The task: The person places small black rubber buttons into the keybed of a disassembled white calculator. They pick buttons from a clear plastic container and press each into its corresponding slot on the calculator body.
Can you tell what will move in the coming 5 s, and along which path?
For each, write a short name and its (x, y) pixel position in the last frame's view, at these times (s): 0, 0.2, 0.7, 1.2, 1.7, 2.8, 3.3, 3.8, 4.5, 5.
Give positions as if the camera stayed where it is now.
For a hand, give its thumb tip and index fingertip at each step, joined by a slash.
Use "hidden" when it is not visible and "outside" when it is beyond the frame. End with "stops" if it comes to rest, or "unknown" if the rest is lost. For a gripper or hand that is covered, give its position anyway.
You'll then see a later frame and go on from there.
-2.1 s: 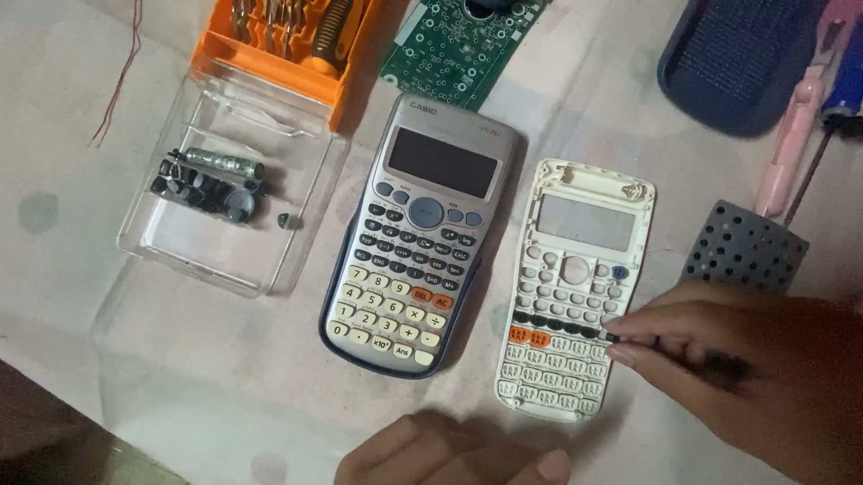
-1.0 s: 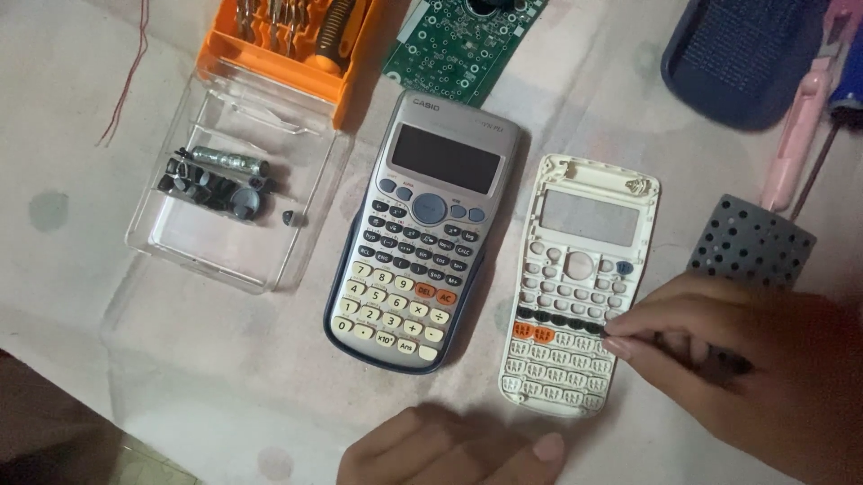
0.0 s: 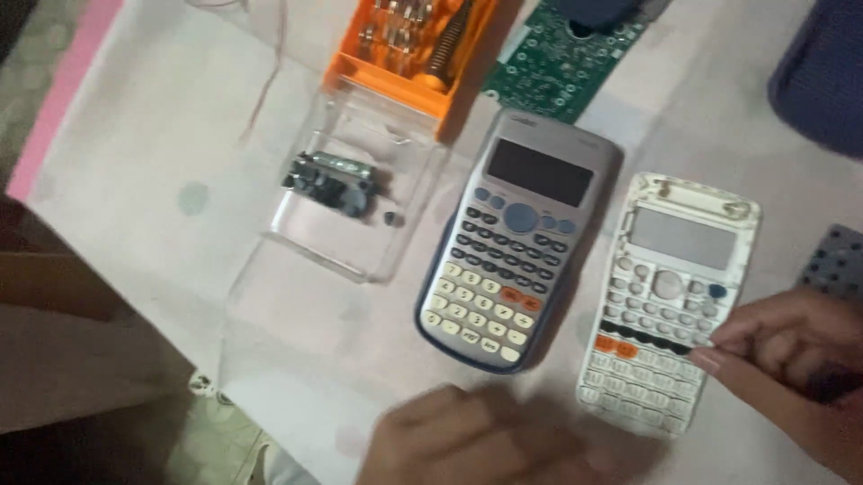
small black button: (684, 350) (686, 348) (688, 348) (687, 350) (705, 351) stops
small black button: (391, 218) (391, 218) (383, 215) hidden hidden hidden (782, 417) (732, 347) (704, 337) (703, 336)
left hand: (595, 452)/(611, 452) (462, 323)/(420, 298) (376, 217)/(379, 197) (374, 224)/(382, 189) (600, 403)/(613, 319) (835, 427)/(842, 422) (687, 454)/(712, 468) (617, 440)/(637, 431) (571, 432)/(597, 422) (582, 455)/(595, 421)
right hand: (703, 353)/(722, 339) (704, 355)/(716, 336) (707, 351)/(714, 337) (705, 352)/(712, 342) (747, 380)/(765, 363) (756, 432)/(768, 412) (770, 417)/(784, 396) (732, 357)/(740, 341) (718, 345)/(729, 342) (710, 348)/(729, 337)

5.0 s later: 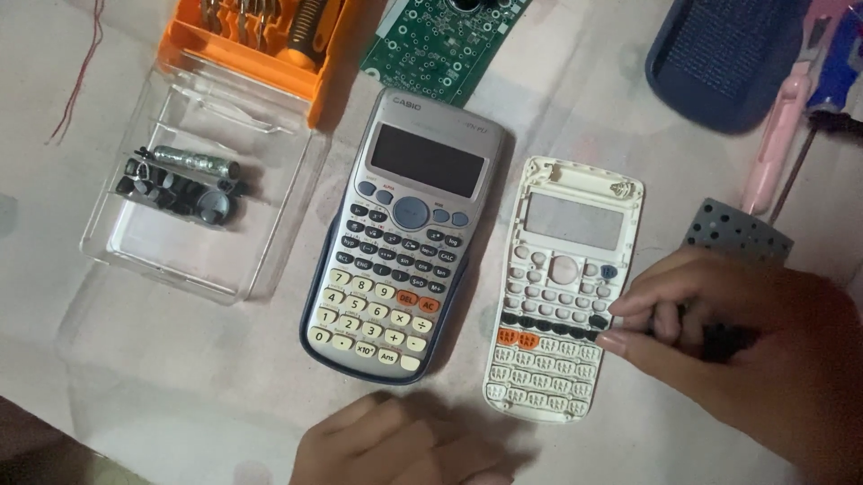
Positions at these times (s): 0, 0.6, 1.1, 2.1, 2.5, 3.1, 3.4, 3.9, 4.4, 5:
large round blue-gray button: (213, 205) (213, 205) (213, 205) (213, 205) (213, 205) hidden hidden hidden (249, 213) (243, 214)
left hand: (490, 461)/(502, 422) (517, 457)/(535, 437) (518, 451)/(541, 432) (517, 465)/(540, 437) (296, 318)/(257, 344) (194, 218)/(156, 171) (216, 203)/(211, 195) (199, 210)/(224, 225) (227, 227)/(226, 217) (212, 232)/(253, 231)
right hand: (603, 334)/(619, 322) (609, 311)/(618, 315) (601, 325)/(604, 309) (607, 316)/(613, 315) (619, 313)/(625, 300) (617, 309)/(619, 303) (618, 311)/(622, 304) (622, 308)/(622, 305) (625, 311)/(627, 312) (631, 319)/(634, 320)

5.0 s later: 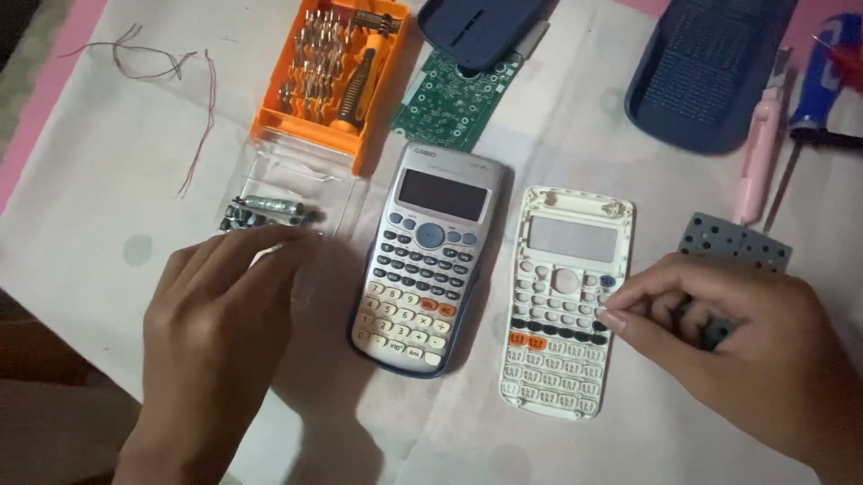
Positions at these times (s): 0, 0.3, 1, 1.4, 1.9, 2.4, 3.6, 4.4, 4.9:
large round blue-gray button: (300, 242) (297, 243) (302, 245) (307, 245) (307, 246) (306, 246) hidden (588, 312) (570, 273)
left hand: (280, 251)/(307, 249) (284, 259)/(288, 236) (295, 260)/(296, 244) (300, 265)/(301, 237) (303, 270)/(313, 247) (301, 274)/(307, 265) (425, 374)/(453, 346) (510, 379)/(537, 352) (422, 462)/(460, 401)
right hand: (613, 317)/(615, 318) (610, 312)/(612, 315) (610, 313)/(612, 314) (611, 314)/(611, 312) (610, 315)/(609, 313) (607, 315)/(610, 311) (624, 346)/(625, 319) (595, 341)/(602, 305) (575, 296)/(590, 258)

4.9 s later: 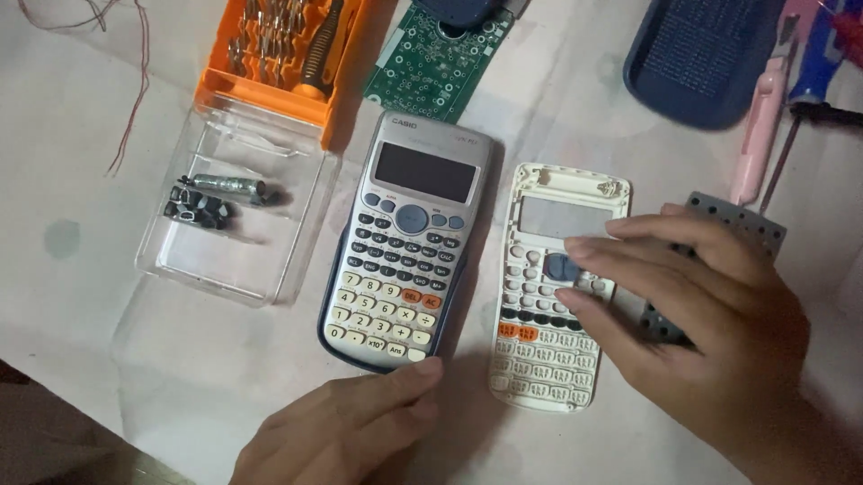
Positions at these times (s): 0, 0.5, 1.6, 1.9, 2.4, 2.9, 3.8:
left hand: (398, 468)/(438, 402) (400, 454)/(433, 410) (406, 460)/(436, 426) (398, 463)/(424, 426) (389, 467)/(417, 429) (391, 472)/(417, 425) (561, 435)/(550, 416)
right hand: (565, 290)/(583, 249) (577, 291)/(596, 262) (554, 283)/(562, 239) (556, 278)/(564, 244) (555, 277)/(566, 245) (566, 265)/(577, 251) (580, 450)/(585, 376)

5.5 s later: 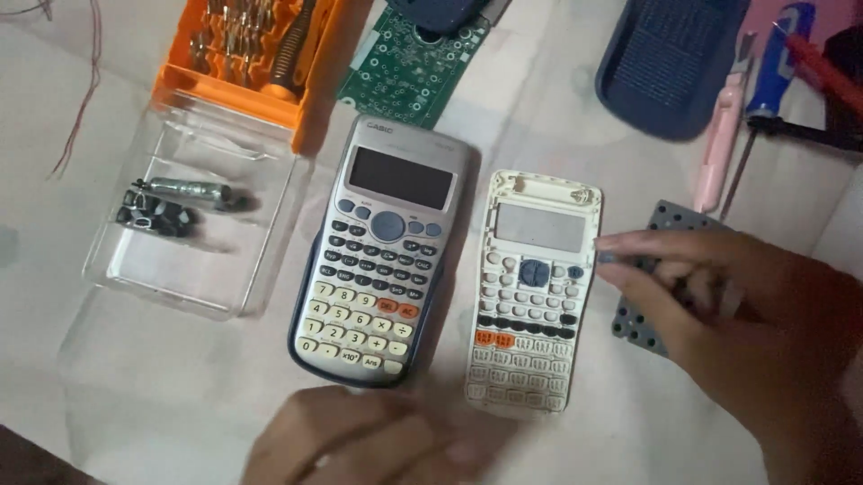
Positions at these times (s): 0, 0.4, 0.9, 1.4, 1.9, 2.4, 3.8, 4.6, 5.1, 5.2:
small blue-gray button: (607, 256) (568, 274) (562, 273) (559, 273) (559, 273) hidden (563, 273) stops
left hand: (432, 456)/(444, 427) (437, 463)/(440, 426) (444, 468)/(444, 431) (429, 461)/(434, 430) (424, 462)/(429, 432) (412, 471)/(417, 430) (169, 268)/(162, 268) (197, 287)/(197, 278) (184, 258)/(137, 203) (210, 252)/(149, 177)
right hand: (603, 264)/(608, 241) (569, 290)/(571, 257) (585, 268)/(586, 259) (554, 303)/(578, 270) (545, 311)/(569, 278) (553, 308)/(577, 261) (629, 272)/(592, 252) (620, 269)/(584, 257) (607, 276)/(574, 267) (615, 274)/(578, 270)

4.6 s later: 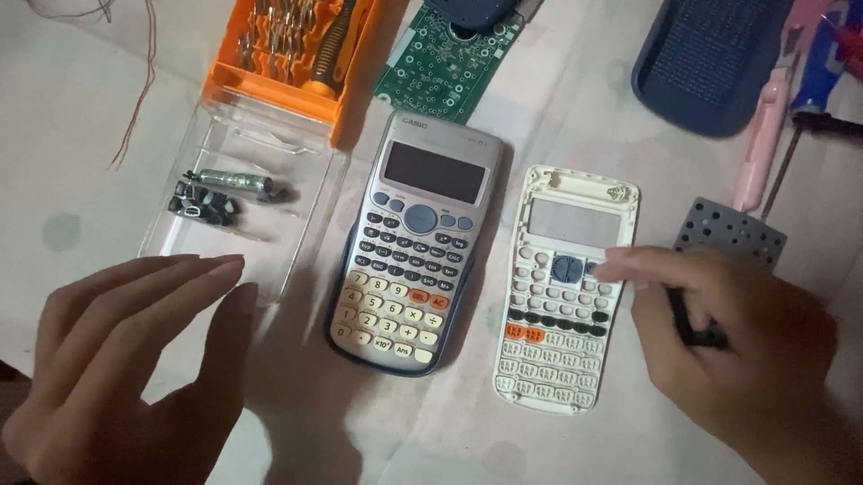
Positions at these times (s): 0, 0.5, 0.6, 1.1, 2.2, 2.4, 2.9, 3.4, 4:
small black button: hidden hidden hidden hidden hidden hidden (275, 214) (238, 196) hidden
left hand: (239, 273)/(241, 263) (228, 245)/(190, 191) (251, 240)/(201, 167) (245, 214)/(277, 190) (225, 206)/(243, 225) (224, 207)/(238, 234) (237, 212)/(258, 217) (224, 194)/(224, 190) (604, 382)/(624, 381)
right hand: (651, 267)/(613, 254) (637, 274)/(602, 264) (645, 272)/(607, 267) (660, 268)/(625, 264) (667, 271)/(626, 268) (667, 274)/(624, 267) (663, 273)/(626, 265) (656, 278)/(626, 265) (600, 411)/(600, 398)

